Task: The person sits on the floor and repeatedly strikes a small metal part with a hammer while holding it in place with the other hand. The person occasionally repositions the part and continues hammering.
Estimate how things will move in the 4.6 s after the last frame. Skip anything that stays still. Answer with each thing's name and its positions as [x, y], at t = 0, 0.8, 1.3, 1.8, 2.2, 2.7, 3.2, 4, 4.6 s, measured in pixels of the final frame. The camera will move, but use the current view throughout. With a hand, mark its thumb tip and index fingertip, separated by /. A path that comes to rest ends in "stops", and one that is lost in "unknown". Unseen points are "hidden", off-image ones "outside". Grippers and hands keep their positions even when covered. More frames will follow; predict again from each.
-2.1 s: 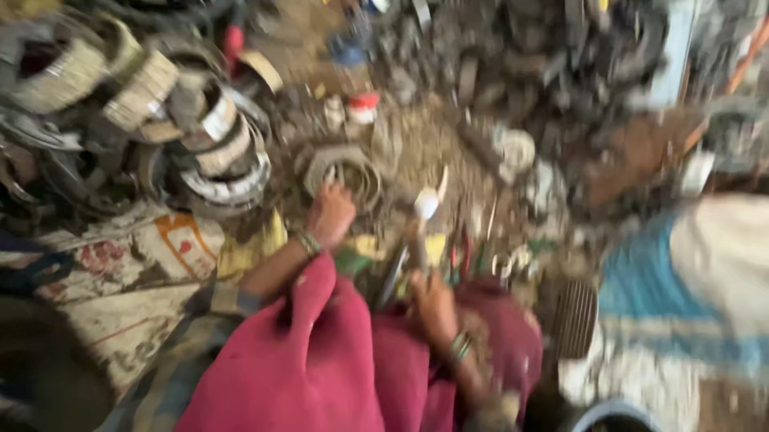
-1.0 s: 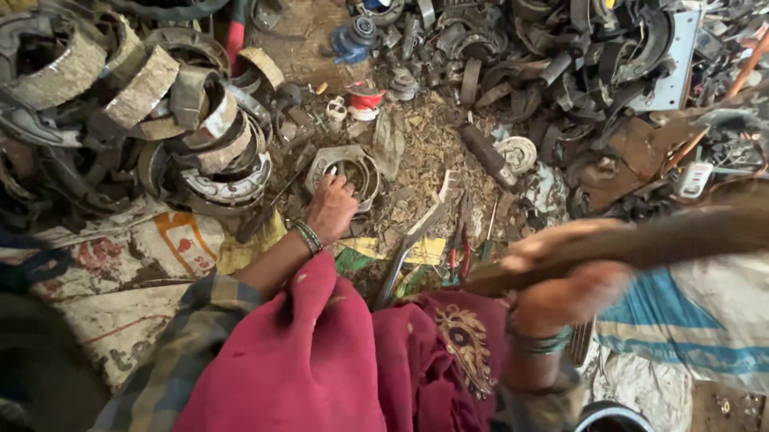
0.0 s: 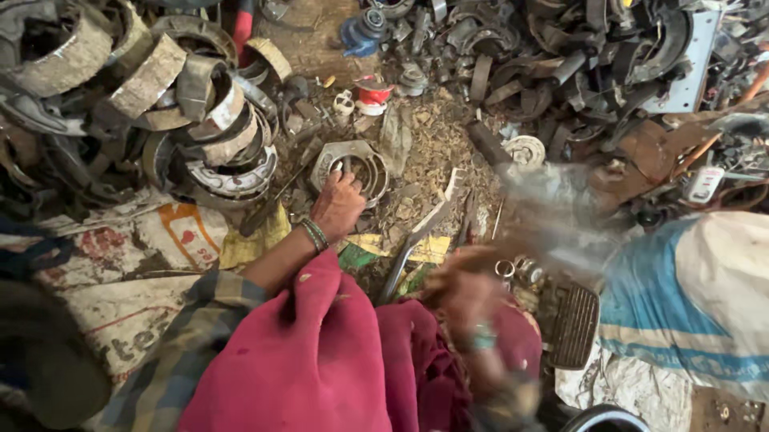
wooden-handled hammer: [517, 246] [472, 233] [621, 213] [415, 243] [429, 242] [430, 240] [425, 243] [644, 242] [626, 200]
curved metal brake shoe: [365, 173] [357, 172] [353, 173] [341, 173] [338, 178] [349, 166] [336, 181] [341, 174] [336, 172]
left hand: [354, 207]/[351, 208] [347, 203]/[344, 204] [337, 217]/[336, 213] [328, 201]/[327, 196] [346, 177]/[341, 166] [360, 175]/[354, 165] [337, 210]/[341, 194] [341, 206]/[340, 206] [338, 205]/[335, 205]
right hand: [441, 248]/[442, 244] [433, 251]/[434, 248] [543, 257]/[528, 242] [411, 269]/[414, 278] [432, 254]/[418, 268] [433, 254]/[419, 266] [428, 251]/[414, 262] [505, 219]/[525, 203] [540, 217]/[562, 207]

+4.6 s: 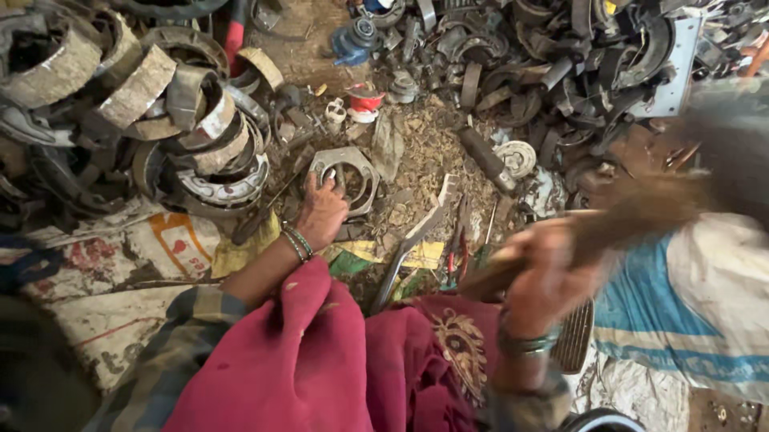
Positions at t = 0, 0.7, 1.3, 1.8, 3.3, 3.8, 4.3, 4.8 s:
wooden-handled hammer: [631, 216] [540, 227] [423, 231] [477, 234] [646, 270] [571, 221] [405, 254] [652, 264]
left hand: [341, 213]/[338, 213] [341, 213]/[339, 215] [336, 223]/[337, 220] [343, 217]/[341, 217] [356, 217]/[353, 211] [352, 217]/[349, 212] [342, 214]/[342, 206] [357, 219]/[357, 213]
right hand: [545, 231]/[566, 221] [502, 249]/[503, 247] [409, 262]/[418, 259] [415, 251]/[431, 239] [479, 236]/[490, 223] [523, 245]/[525, 233] [398, 269]/[409, 265] [523, 242]/[531, 228]

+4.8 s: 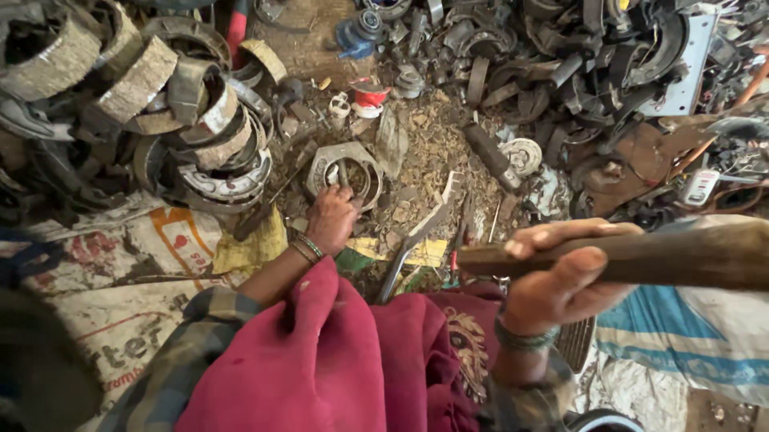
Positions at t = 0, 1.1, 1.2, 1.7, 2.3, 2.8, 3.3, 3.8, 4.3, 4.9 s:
wooden-handled hammer: [661, 258] [401, 249] [420, 228] [519, 238] [671, 260] [418, 234] [562, 246] [454, 244] stops
curved metal brake shoe: [344, 179] [345, 180] [344, 168] [346, 172] [342, 175] [337, 170] [346, 174] [346, 189] [380, 196] [388, 210]
left hand: [359, 211]/[360, 205] [350, 210]/[353, 205] [350, 213]/[353, 207] [354, 214]/[353, 210] [361, 215]/[360, 201] [347, 207]/[351, 196] [350, 210]/[348, 210] [353, 210]/[352, 192] [353, 216]/[359, 212] [350, 226]/[358, 223]
right hand: [529, 236]/[537, 221] [396, 261]/[411, 254] [415, 257]/[423, 254] [423, 246]/[431, 243] [577, 244]/[577, 234] [417, 259]/[423, 259] [460, 231]/[469, 219] [439, 248]/[435, 257] [444, 247]/[451, 248] [448, 246]/[448, 235]

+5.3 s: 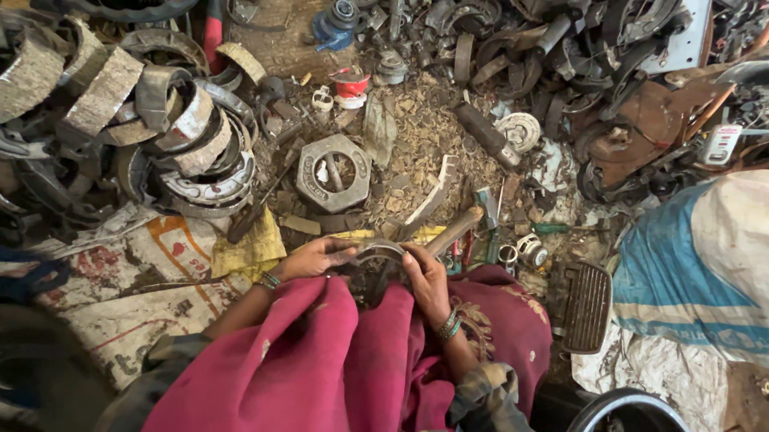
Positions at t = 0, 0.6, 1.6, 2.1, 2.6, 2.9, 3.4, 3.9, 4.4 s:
wooden-handled hammer: [454, 230] [454, 230] [464, 232] [474, 216] [486, 212] stops
curved metal brake shoe: [380, 246] [462, 87] hidden hidden hidden hidden hidden hidden hidden
long curved wire brush: [415, 220] [415, 220] [415, 220] [415, 220] [424, 209] [426, 207] [450, 191] [438, 180] [438, 180]
left hand: [354, 252]/[365, 245] [347, 260]/[353, 252] [295, 263]/[297, 269] [312, 240]/[311, 243] [325, 269]/[323, 270] [321, 267]/[318, 267] [314, 272]/[311, 269] [263, 355]/[260, 352] [288, 301]/[285, 291]
right hand: [406, 256]/[402, 246] [461, 179]/[472, 161] [465, 222]/[464, 223] [473, 213]/[495, 199] [399, 236]/[426, 216] [397, 239]/[426, 207] [424, 218]/[438, 199] [295, 186]/[311, 166] [295, 182]/[309, 165]

